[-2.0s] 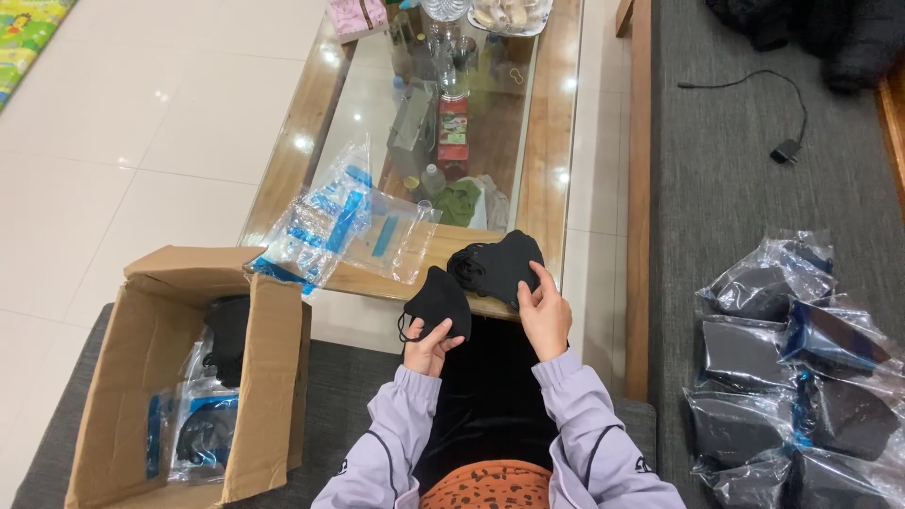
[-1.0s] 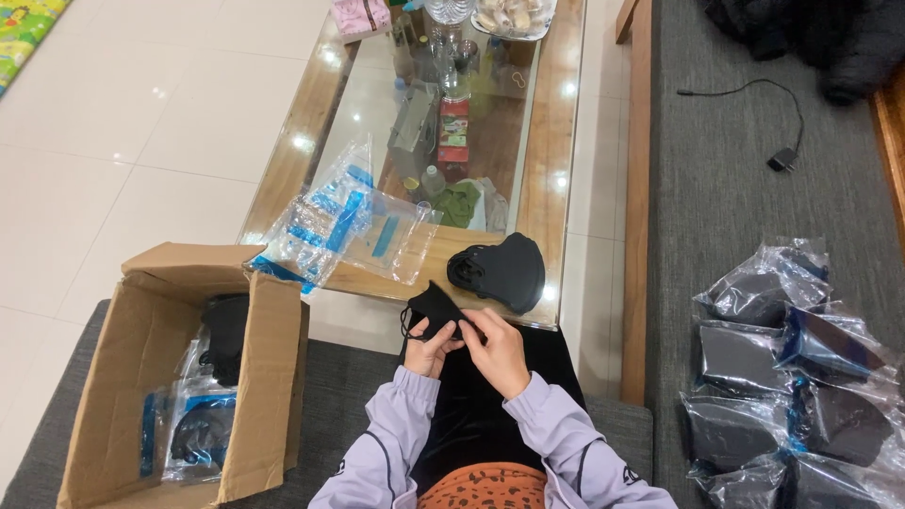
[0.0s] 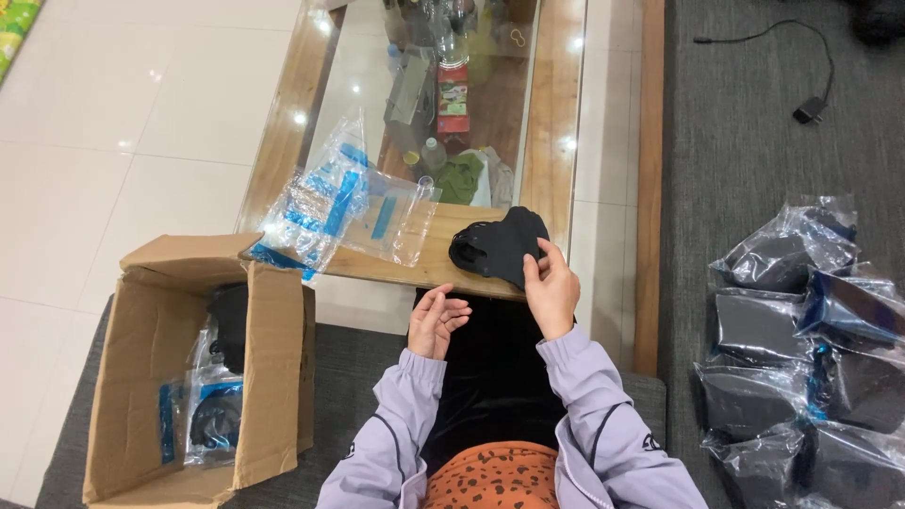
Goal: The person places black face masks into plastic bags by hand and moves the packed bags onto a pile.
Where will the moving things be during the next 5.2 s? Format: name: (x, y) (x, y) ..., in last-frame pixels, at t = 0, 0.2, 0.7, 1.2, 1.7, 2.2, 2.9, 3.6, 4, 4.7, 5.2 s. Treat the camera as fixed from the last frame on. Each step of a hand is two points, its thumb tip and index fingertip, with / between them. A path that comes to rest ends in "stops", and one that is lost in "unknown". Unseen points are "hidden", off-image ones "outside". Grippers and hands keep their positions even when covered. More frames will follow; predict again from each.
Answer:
stack of black face masks: (495, 249) (495, 249) (498, 251) (495, 255) (492, 253) (499, 256) (502, 258) (504, 259) (506, 259) (509, 264) (511, 266)
left hand: (440, 294)/(450, 286) (440, 295)/(450, 286) (444, 296)/(450, 286) (448, 298)/(452, 286) (487, 262)/(463, 206) (497, 272)/(497, 214) (503, 274)/(512, 233) (502, 275)/(512, 230) (501, 278)/(511, 231) (504, 278)/(524, 237) (508, 283)/(521, 233)
right hand: (530, 258)/(539, 244) (531, 259)/(543, 240) (514, 262)/(556, 234) (503, 271)/(538, 242) (500, 273)/(534, 223) (506, 271)/(519, 243) (513, 275)/(525, 237) (520, 279)/(528, 235) (523, 279)/(531, 241) (529, 280)/(533, 251) (525, 284)/(534, 247)

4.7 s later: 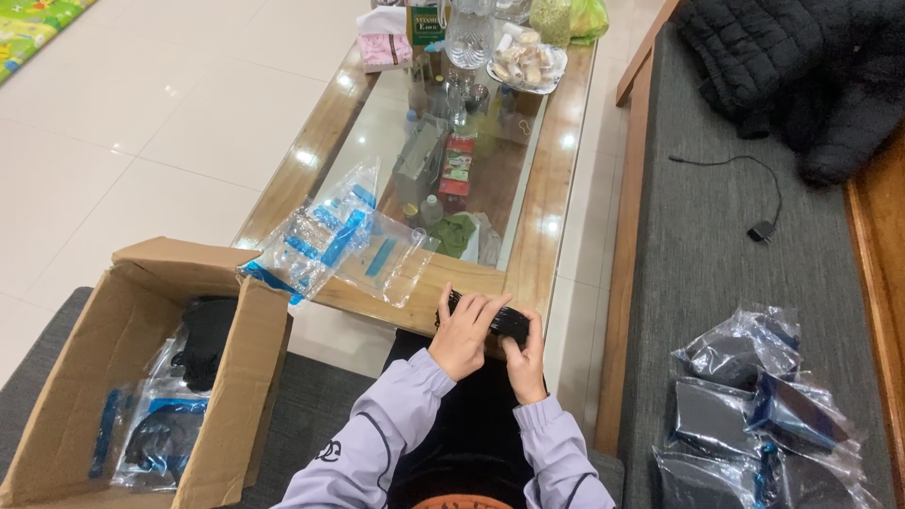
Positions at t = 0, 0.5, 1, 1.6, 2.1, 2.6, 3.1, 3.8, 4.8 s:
stack of black face masks: (493, 317) (495, 319) (494, 318) (469, 335) (468, 333) (485, 326) (517, 319) (485, 317) (479, 325)
clear plastic bag with blue strip: (385, 257) (385, 257) (385, 257) (385, 257) (385, 257) (383, 259) (436, 272) stops
left hand: (485, 332)/(509, 295) (488, 336)/(508, 291) (481, 334)/(509, 292) (469, 333)/(448, 294) (446, 310)/(449, 313) (438, 315)/(412, 285) (456, 319)/(451, 301) (452, 308)/(448, 308) (447, 306)/(443, 306)
right hand: (508, 338)/(515, 311) (504, 340)/(517, 307) (507, 338)/(513, 309) (480, 343)/(484, 312) (470, 343)/(481, 317) (488, 328)/(499, 316) (515, 323)/(532, 311) (486, 321)/(500, 311) (479, 327)/(491, 307)

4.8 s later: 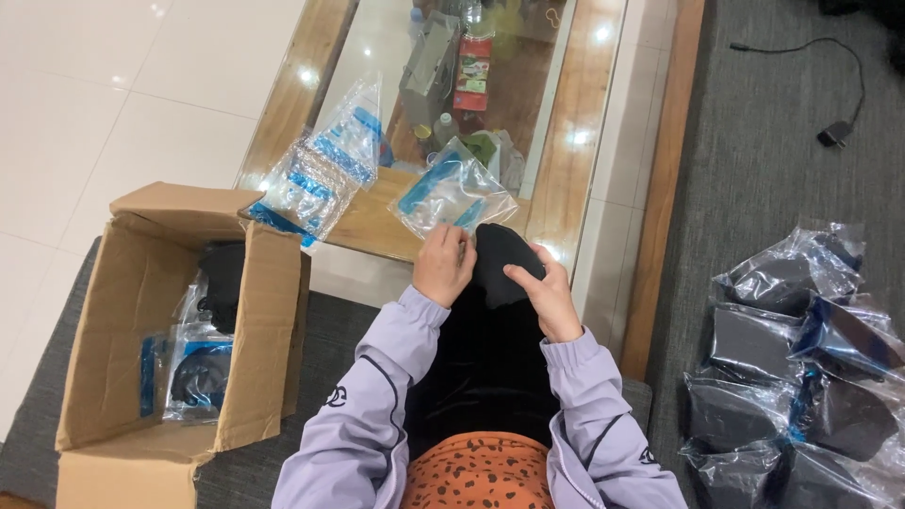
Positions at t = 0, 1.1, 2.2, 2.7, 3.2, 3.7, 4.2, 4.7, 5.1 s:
stack of black face masks: (505, 263) (515, 262) (497, 279) (495, 256) (508, 265) (465, 277) (497, 257) (510, 248) (516, 252)
clear plastic bag with blue strip: (455, 201) (470, 229) (476, 246) (472, 239) (504, 261) (481, 273) (497, 254) (516, 246) (523, 250)
left hand: (468, 243)/(464, 243) (492, 262)/(487, 261) (496, 284)/(478, 247) (490, 278)/(478, 257) (446, 276)/(430, 231) (454, 268)/(455, 250) (463, 272)/(443, 224) (496, 268)/(490, 224) (495, 269)/(497, 232)
right hand: (504, 266)/(517, 242) (509, 259)/(522, 241) (507, 270)/(517, 259) (509, 277)/(520, 242) (534, 272)/(543, 250) (545, 271)/(562, 249) (505, 282)/(546, 225) (511, 276)/(546, 220) (511, 275)/(542, 226)

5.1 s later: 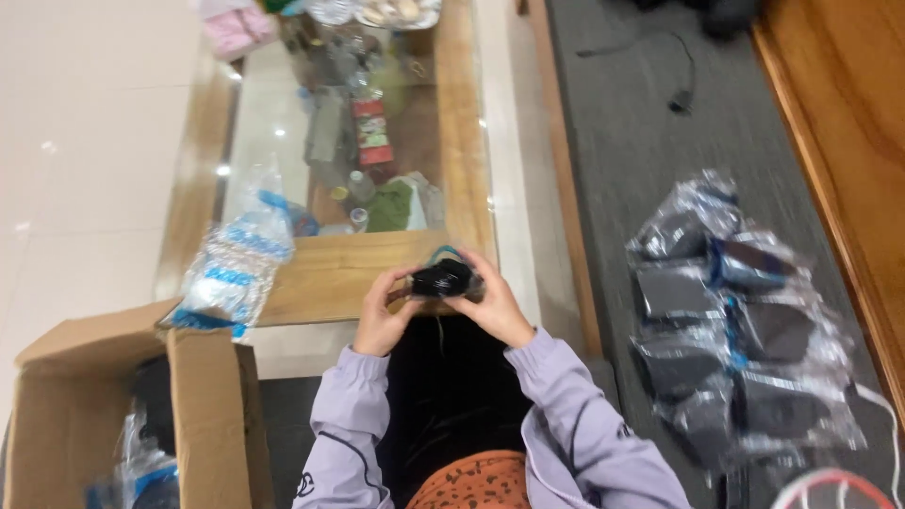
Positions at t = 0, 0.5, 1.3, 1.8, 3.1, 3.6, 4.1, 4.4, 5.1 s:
stack of black face masks: (441, 279) (605, 267) (695, 382) (670, 419) hidden hidden hidden hidden hidden
clear plastic bag with blue strip: (445, 274) (627, 255) (700, 380) (677, 417) hidden hidden hidden hidden hidden
stack of black face masks: (156, 399) (156, 399) (156, 399) (156, 399) (156, 399) (156, 399) (154, 386) (150, 380) (164, 361)
left hand: (429, 300)/(419, 266) (424, 337)/(425, 329) (423, 333)/(425, 326) (420, 337)/(425, 329) (133, 468)/(111, 459) (199, 381)/(135, 402) (188, 385)/(124, 400) (183, 382)/(136, 385) (219, 356)/(181, 351)
right hand: (441, 301)/(456, 248) (594, 279)/(613, 265) (687, 402)/(700, 390) (704, 420)/(755, 429) (443, 365)/(438, 365) (448, 361)/(441, 362) (445, 359)/(437, 361) (445, 359)/(436, 361) (428, 362)/(420, 361)

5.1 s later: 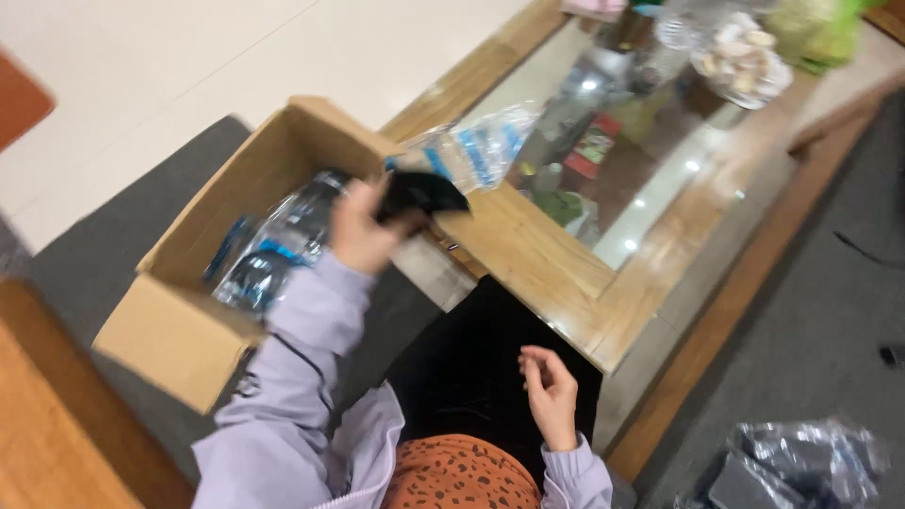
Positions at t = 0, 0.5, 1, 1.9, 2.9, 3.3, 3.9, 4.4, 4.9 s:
stack of black face masks: (421, 197) (593, 297) (594, 293) (612, 286) (515, 288) (524, 286) (519, 287) (524, 287) (528, 284)
black face mask: hidden hidden hidden hidden hidden hidden (600, 287) (622, 300) (614, 298)
left hand: (421, 219)/(403, 192) (572, 304)/(591, 286) (573, 308)/(603, 273) (554, 331)/(555, 318) (525, 306)/(514, 288) (528, 307)/(516, 289) (525, 305)/(517, 288) (526, 307)/(521, 288) (532, 305)/(524, 285)
right hand: (530, 360)/(522, 352) (582, 310)/(602, 291) (580, 313)/(600, 292) (602, 306)/(619, 299) (543, 320)/(569, 293) (540, 317)/(545, 304) (605, 312)/(607, 316) (613, 322)/(645, 312) (598, 320)/(612, 300)

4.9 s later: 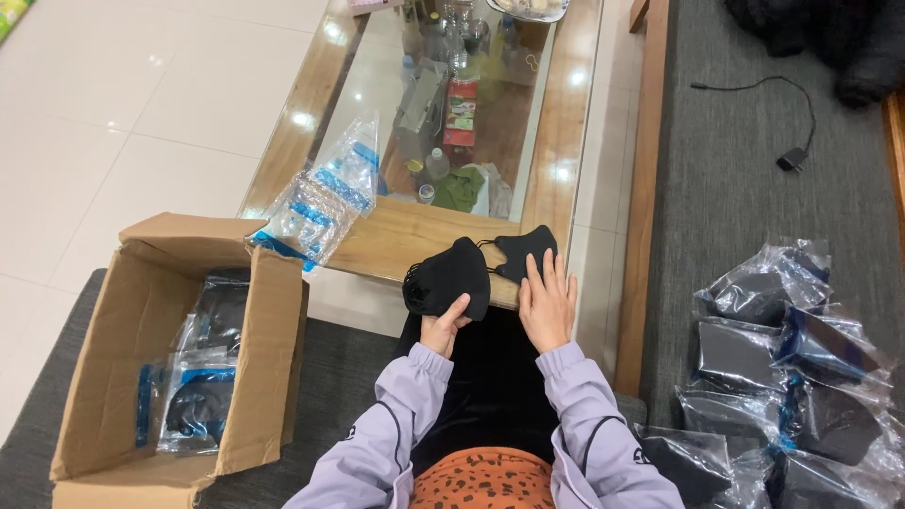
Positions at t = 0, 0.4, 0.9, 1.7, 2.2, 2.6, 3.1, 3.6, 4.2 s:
black face mask: hidden hidden hidden hidden (460, 275) (528, 252) stops
right hand: (525, 280)/(528, 254) (468, 306)/(492, 267) (478, 301)/(489, 268) (472, 304)/(471, 296) (491, 296)/(486, 291) (542, 272)/(543, 273) (531, 277)/(547, 258) (528, 281)/(535, 262) (474, 300)/(487, 264)

